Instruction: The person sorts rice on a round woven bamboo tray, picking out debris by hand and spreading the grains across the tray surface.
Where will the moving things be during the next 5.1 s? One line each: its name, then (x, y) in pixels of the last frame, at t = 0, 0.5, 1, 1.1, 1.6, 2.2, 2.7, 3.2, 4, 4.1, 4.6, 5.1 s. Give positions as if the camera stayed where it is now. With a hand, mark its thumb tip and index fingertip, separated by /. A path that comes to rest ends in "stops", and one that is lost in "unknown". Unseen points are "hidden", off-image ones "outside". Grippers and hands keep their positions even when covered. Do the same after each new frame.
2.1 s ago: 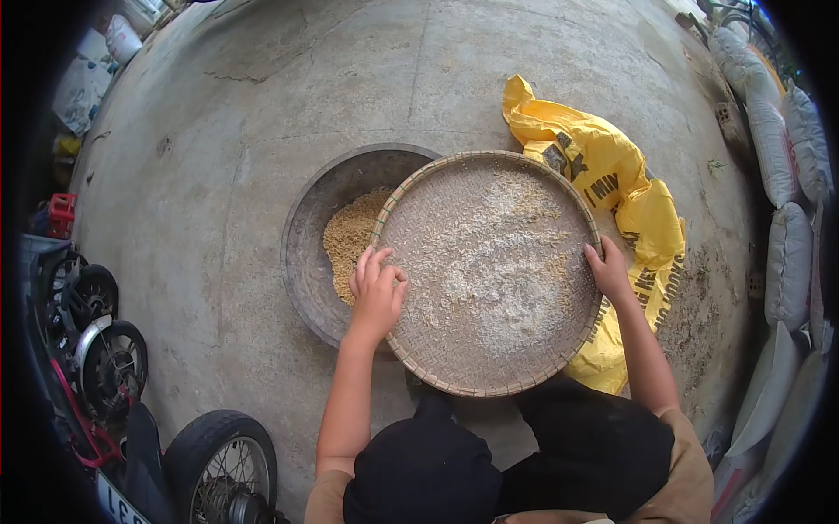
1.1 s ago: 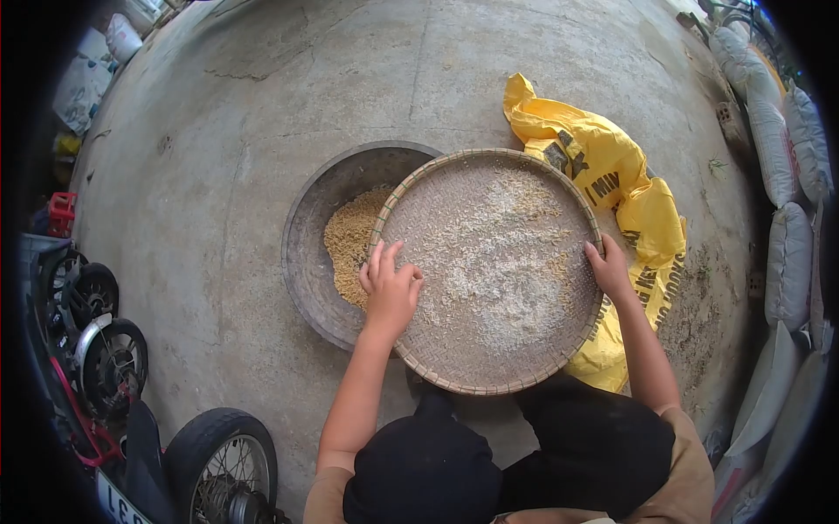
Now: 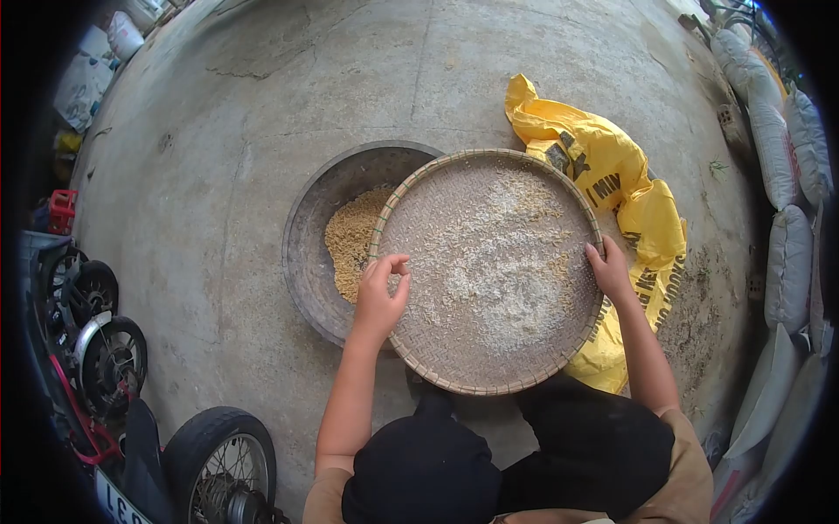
left hand: (406, 276)/(404, 263) (330, 274)/(320, 267) (407, 302)/(399, 301) (407, 302)/(400, 301) (374, 292)/(367, 287) (415, 317)/(410, 316) (403, 308)/(396, 299) (420, 314)/(412, 315) (406, 313)/(399, 309) (414, 315)/(407, 312) (413, 312)/(408, 307) (385, 301)/(372, 286)

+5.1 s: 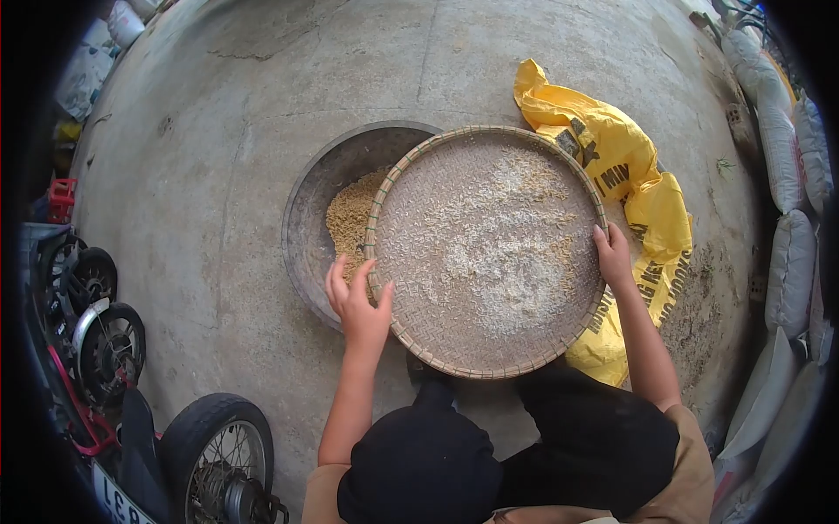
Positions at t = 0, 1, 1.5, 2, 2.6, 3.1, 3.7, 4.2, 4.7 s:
left hand: (388, 284)/(375, 269) (422, 298)/(420, 292) (418, 295)/(414, 291) (391, 286)/(388, 273) (426, 295)/(421, 293) (426, 295)/(429, 279) (363, 278)/(356, 264) (441, 283)/(437, 278) (435, 280)/(428, 277)

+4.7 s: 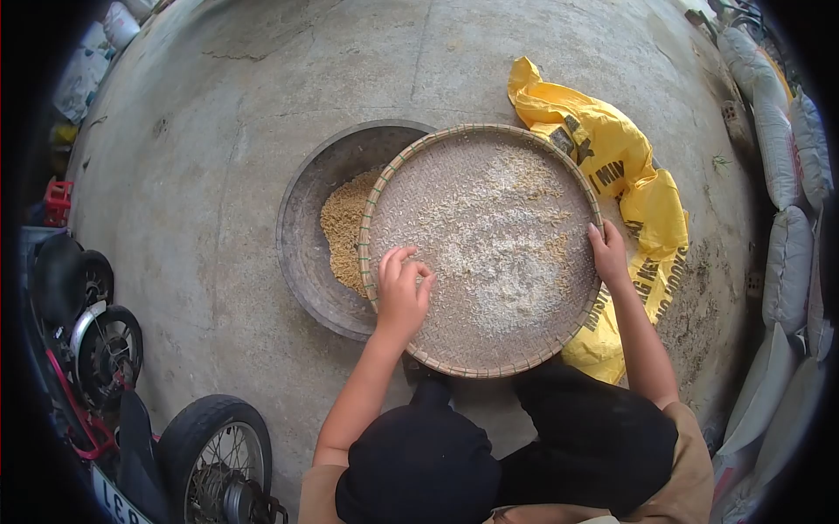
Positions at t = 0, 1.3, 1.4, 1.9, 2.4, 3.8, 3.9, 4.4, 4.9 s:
left hand: (429, 278)/(423, 275) (380, 254)/(374, 250) (357, 256)/(352, 249) (326, 261)/(319, 249) (427, 253)/(424, 249) (421, 248)/(418, 244) (422, 252)/(418, 242) (382, 270)/(375, 275) (424, 283)/(420, 260)

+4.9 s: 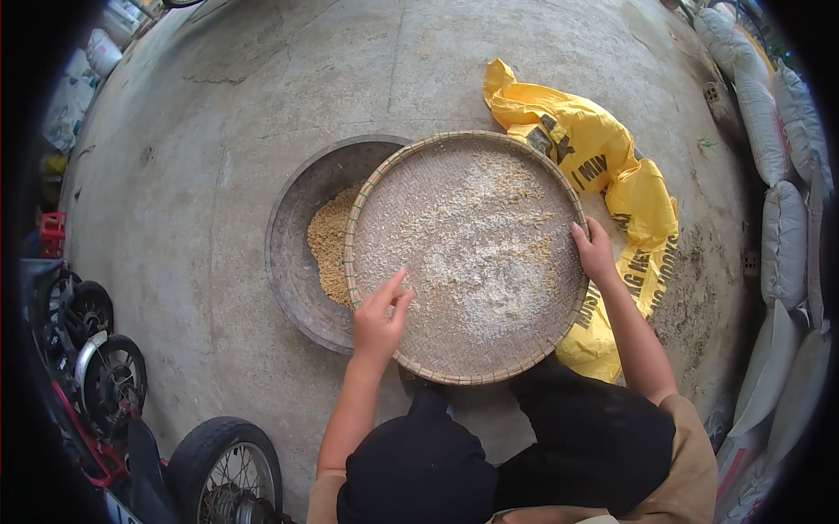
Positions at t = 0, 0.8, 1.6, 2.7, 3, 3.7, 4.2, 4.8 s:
left hand: (409, 296)/(403, 274) (401, 236)/(395, 233) (374, 247)/(364, 242) (409, 239)/(402, 239) (401, 235)/(394, 235) (386, 259)/(389, 250) (394, 267)/(395, 259) (319, 264)/(312, 253)

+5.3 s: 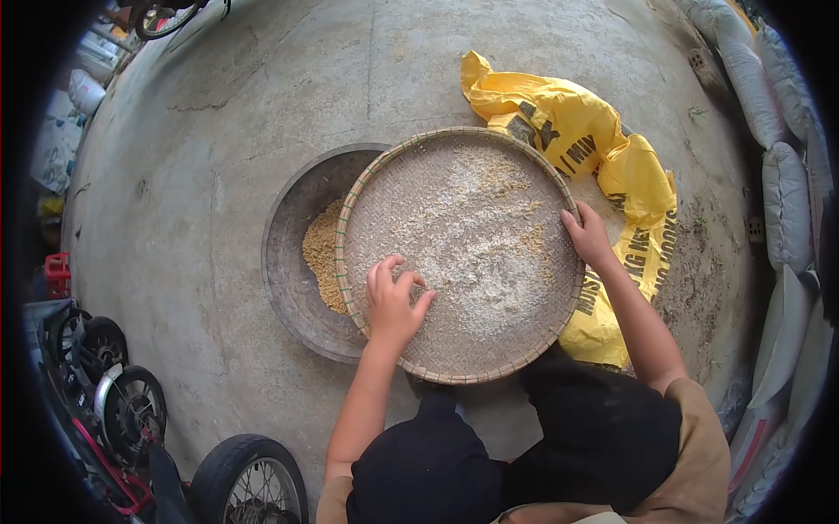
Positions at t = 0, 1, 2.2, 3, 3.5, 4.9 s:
left hand: (429, 292)/(418, 285) (416, 288)/(412, 284) (427, 288)/(424, 275) (404, 291)/(405, 281) (312, 289)/(313, 278) (327, 260)/(313, 236)

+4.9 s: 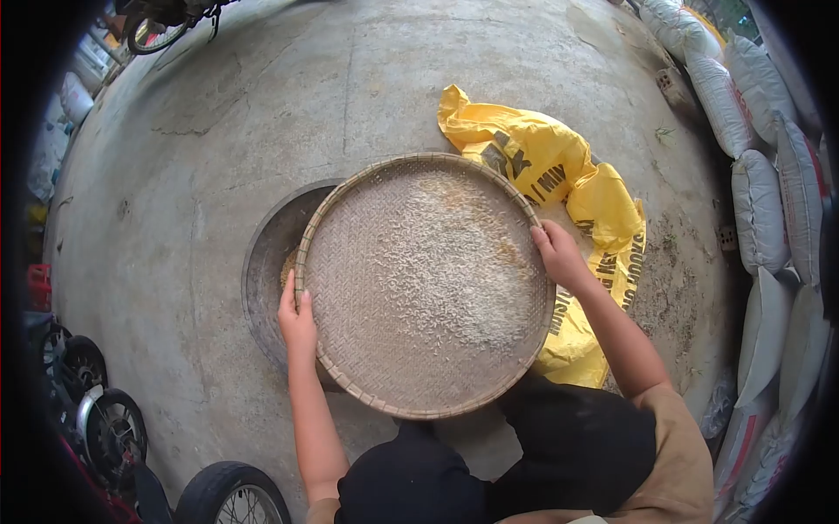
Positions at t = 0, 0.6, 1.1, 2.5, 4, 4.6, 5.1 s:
round woven bamboo tray: (425, 286) (449, 278) (441, 280) (457, 292) (438, 285) (443, 276) (442, 272)
left hand: (307, 291)/(293, 268) (330, 296)/(313, 275) unknown
right hand: (536, 227)/(536, 229) (546, 219)/(551, 228) (542, 236)/(543, 235) (561, 269)/(562, 252) (535, 248)/(522, 259) (547, 242)/(537, 249) (547, 247)/(532, 250)

